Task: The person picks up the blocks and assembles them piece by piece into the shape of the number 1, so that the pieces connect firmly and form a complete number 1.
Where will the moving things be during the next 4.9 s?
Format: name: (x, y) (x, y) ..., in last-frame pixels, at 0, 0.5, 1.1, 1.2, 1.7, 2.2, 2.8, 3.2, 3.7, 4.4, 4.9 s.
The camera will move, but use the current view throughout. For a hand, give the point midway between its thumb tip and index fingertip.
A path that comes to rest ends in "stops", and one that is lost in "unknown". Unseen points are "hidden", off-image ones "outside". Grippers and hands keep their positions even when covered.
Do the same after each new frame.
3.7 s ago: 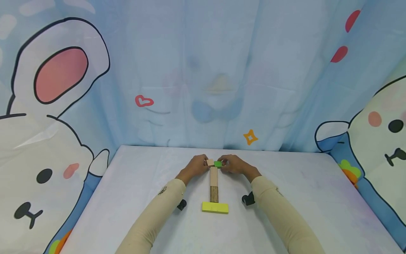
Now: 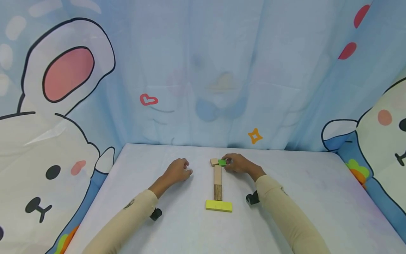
left hand: (202, 167) (198, 171) (197, 173) (197, 173) (197, 175) (197, 176) (196, 175) (196, 174) (197, 173) (198, 171) (199, 170)

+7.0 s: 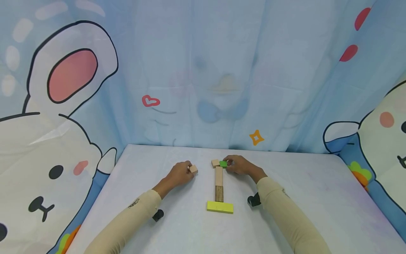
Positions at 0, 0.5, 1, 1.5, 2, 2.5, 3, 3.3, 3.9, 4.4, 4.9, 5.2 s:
small plain wooden cube: (193, 169) (195, 170) (196, 168) (197, 168) (199, 167) (199, 166) (199, 166) (200, 166) (202, 165) stops
left hand: (205, 170) (206, 170) (207, 169) (208, 169) (209, 168) (210, 167) (210, 167) (211, 166) (213, 166) stops

